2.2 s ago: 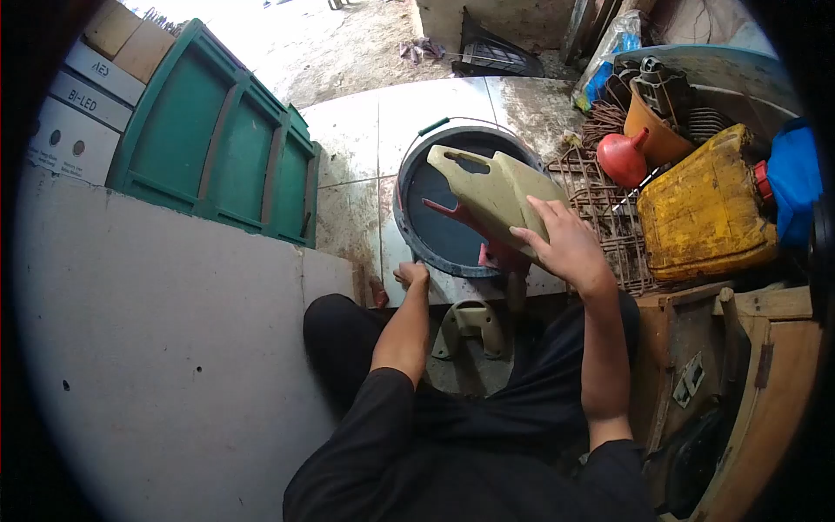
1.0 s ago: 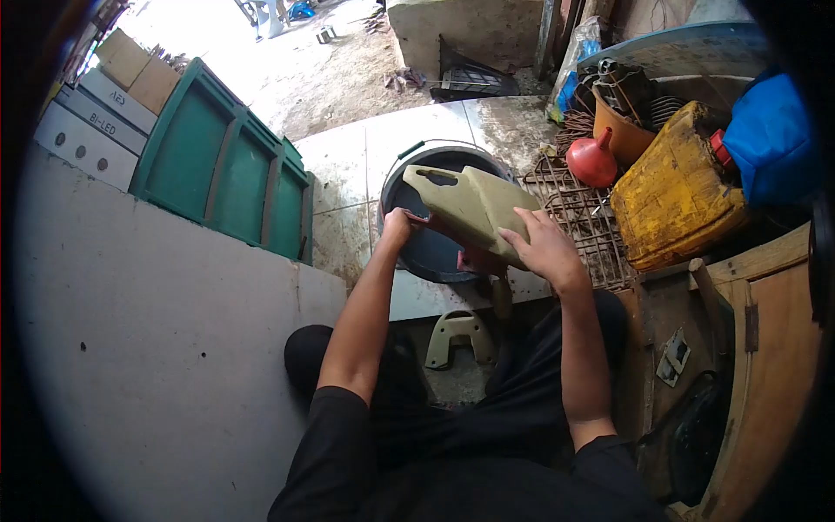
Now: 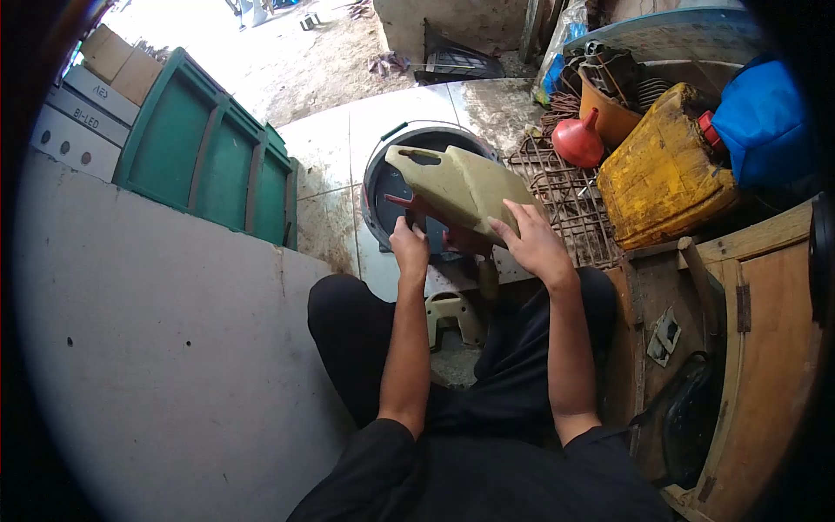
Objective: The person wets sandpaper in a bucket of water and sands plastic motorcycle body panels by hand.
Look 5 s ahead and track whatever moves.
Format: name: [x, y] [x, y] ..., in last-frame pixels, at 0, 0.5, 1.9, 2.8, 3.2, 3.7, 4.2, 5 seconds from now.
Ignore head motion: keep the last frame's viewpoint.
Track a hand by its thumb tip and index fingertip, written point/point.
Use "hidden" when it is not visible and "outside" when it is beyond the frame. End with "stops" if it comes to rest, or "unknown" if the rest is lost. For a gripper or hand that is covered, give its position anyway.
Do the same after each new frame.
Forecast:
large beige motorcycle panel with red underside: [463, 189] [462, 189] [462, 193] [470, 212] [460, 230] [458, 229] [453, 242] [447, 164]
small gray sandpaper piece: [416, 221] hidden [375, 180] [358, 182] [363, 183] [353, 164] [363, 164] [285, 159]
left hand: [415, 223]/[411, 219] [407, 219]/[406, 215] [373, 180]/[366, 180] [352, 179]/[346, 180] [356, 178]/[352, 179] [349, 161]/[354, 166] [353, 163]/[370, 170] [274, 173]/[286, 158]
right hand: [493, 222]/[509, 201] [491, 207]/[518, 188] [471, 147]/[485, 167] [487, 147]/[502, 176] [502, 158]/[516, 186] [499, 157]/[510, 184] [510, 160]/[523, 189] [501, 100]/[487, 131]

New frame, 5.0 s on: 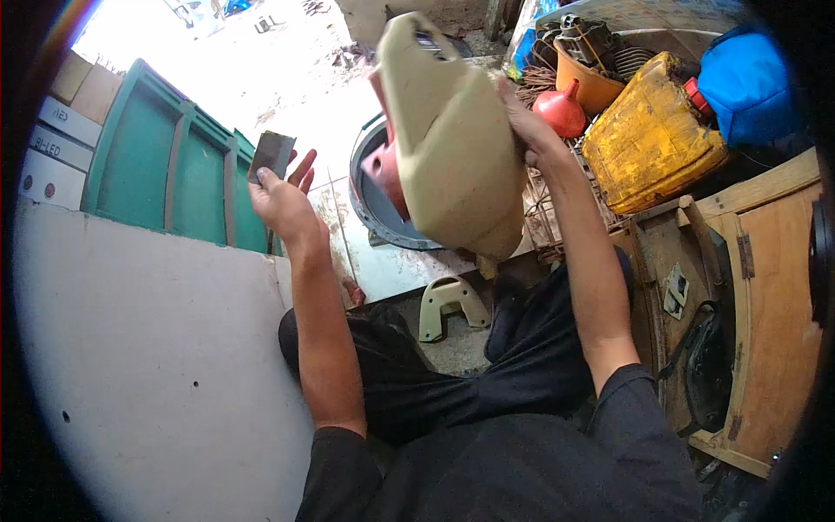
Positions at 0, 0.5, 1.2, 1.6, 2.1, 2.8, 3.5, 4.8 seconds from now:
large beige motorcycle panel with red underside: [450, 144] [531, 138] [543, 158] [543, 155] stops
small gray sandpaper piece: [271, 157] [365, 159] [455, 287] [442, 285] [426, 299] [451, 291] [410, 179] [412, 159]
U-shaped beige plastic panel: [450, 295] [450, 295] [450, 295] [450, 295] [450, 298] [449, 294] [432, 168] [452, 163]
left hand: [261, 174]/[271, 156] [357, 161]/[366, 158] [456, 290]/[452, 284] [448, 287]/[438, 279] [433, 300]/[424, 293] [452, 294]/[452, 285] [407, 170]/[415, 169] [409, 172]/[413, 148]
right hand: [499, 75]/[479, 108] [583, 91]/[572, 121] [595, 131]/[587, 157] [589, 131]/[584, 150] [468, 264]/[469, 258] [493, 293]/[480, 277] [459, 139]/[458, 149] [483, 165]/[456, 180]

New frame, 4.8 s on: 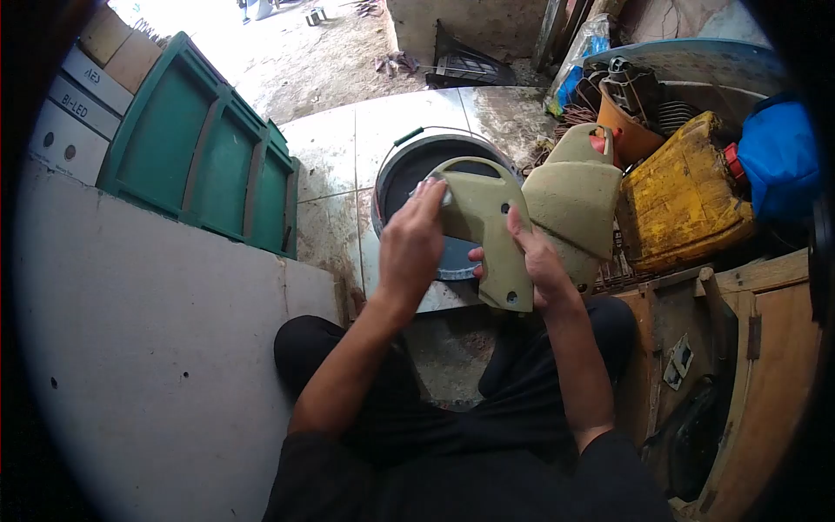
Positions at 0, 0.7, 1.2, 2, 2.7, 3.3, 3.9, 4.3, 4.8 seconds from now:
small gray sandpaper piece: [438, 192] [441, 187] [449, 192] [490, 223] [485, 215] [441, 173] [495, 217] [449, 177] [475, 188]
left hand: [434, 204]/[441, 181] [441, 207]/[447, 181] [447, 212]/[458, 183] [475, 240]/[496, 216] [484, 239]/[500, 213] [447, 198]/[444, 171] [490, 243]/[505, 221] [449, 205]/[463, 177] [462, 213]/[491, 189]
right hand: [510, 211]/[480, 220] [529, 205]/[484, 225] [533, 205]/[489, 222] [534, 201]/[489, 218] [537, 202]/[489, 219] [536, 202]/[486, 220] [545, 198]/[492, 208] [536, 204]/[484, 220] [542, 206]/[491, 219]

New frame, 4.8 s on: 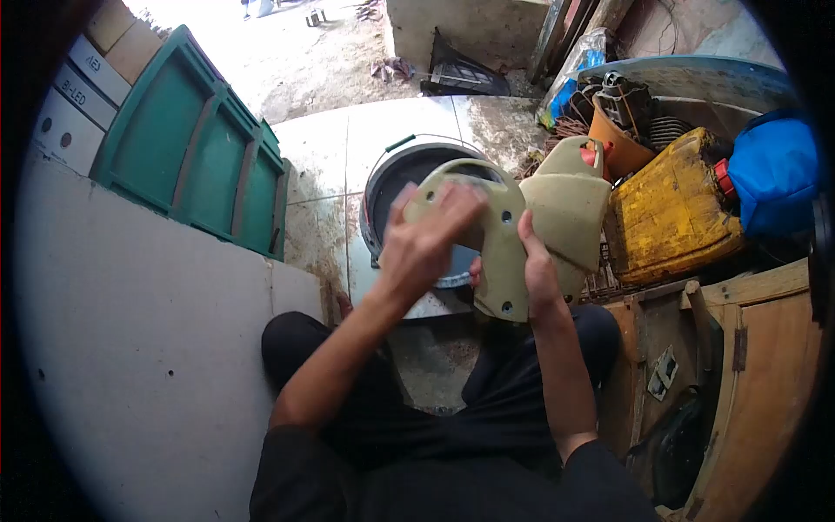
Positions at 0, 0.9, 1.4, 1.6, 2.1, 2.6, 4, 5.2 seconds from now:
small gray sandpaper piece: [465, 197] [435, 183] [432, 181] [444, 194] [438, 191] [454, 190] [447, 197] [420, 183]
left hand: [450, 222]/[479, 199] [454, 215]/[441, 176] [463, 212]/[436, 172] [480, 236]/[456, 189] [492, 245]/[461, 189] [492, 245]/[458, 188] [487, 241]/[450, 189] [458, 200]/[411, 172]
right hand: [530, 217]/[479, 228] [533, 217]/[482, 231] [527, 215]/[483, 215] [528, 212]/[492, 210] [526, 214]/[493, 207] [524, 212]/[489, 206] [522, 214]/[488, 207] [517, 221]/[490, 215]

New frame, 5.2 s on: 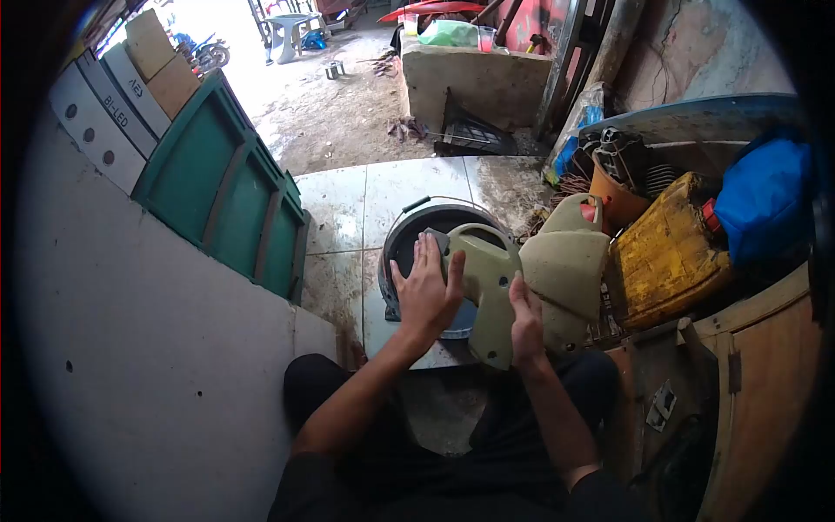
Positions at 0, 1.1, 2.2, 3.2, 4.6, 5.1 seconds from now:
small gray sandpaper piece: [436, 244] [445, 247] [469, 267] [453, 259] [445, 237] [442, 238]
left hand: [469, 260]/[428, 234] [477, 271]/[434, 241] [500, 296]/[458, 252] [479, 277]/[436, 243] [476, 260]/[437, 229] [466, 250]/[434, 231]
right hand: [520, 277]/[497, 273] [519, 279]/[496, 271] [528, 274]/[504, 269] [535, 274]/[513, 267] [518, 279]/[492, 276] [516, 282]/[490, 283]

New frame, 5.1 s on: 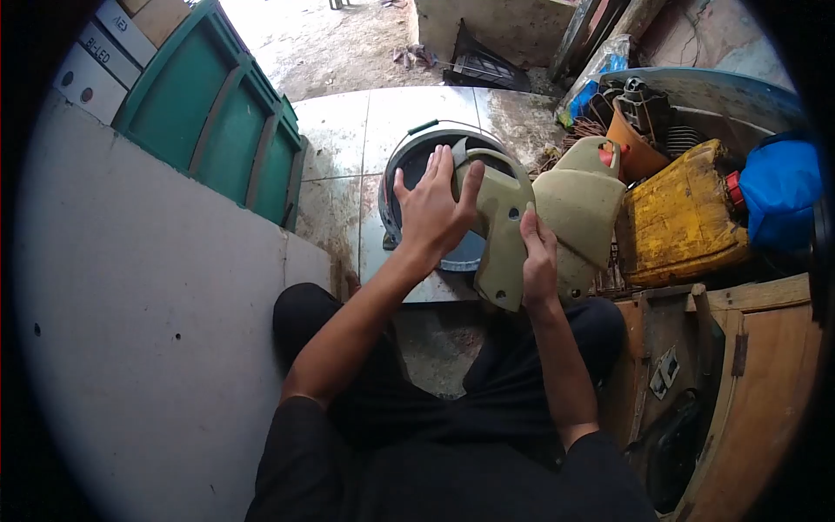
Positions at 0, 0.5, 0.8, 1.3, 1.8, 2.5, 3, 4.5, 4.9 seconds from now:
small gray sandpaper piece: [455, 157] [467, 166] [461, 165] [464, 183] [473, 180] [490, 179] [436, 164] [460, 180] [495, 208]
U-shaped beige plastic panel: [487, 194] [494, 194] [493, 197] [498, 194] [501, 187] [517, 180] [511, 185] [493, 199] [490, 199]
left hand: [483, 171]/[445, 150] [492, 189]/[454, 144] [478, 181]/[457, 145] [494, 216]/[453, 163] [495, 215]/[465, 156] [466, 208]/[485, 182] [440, 175]/[432, 159] [447, 207]/[456, 168] [481, 231]/[489, 197]
right hand: [535, 212]/[505, 211] [541, 209]/[510, 207] [539, 207]/[510, 205] [545, 203]/[515, 199] [552, 206]/[521, 197] [569, 199]/[539, 190] [562, 199]/[530, 191] [532, 206]/[505, 204] [530, 202]/[503, 198]

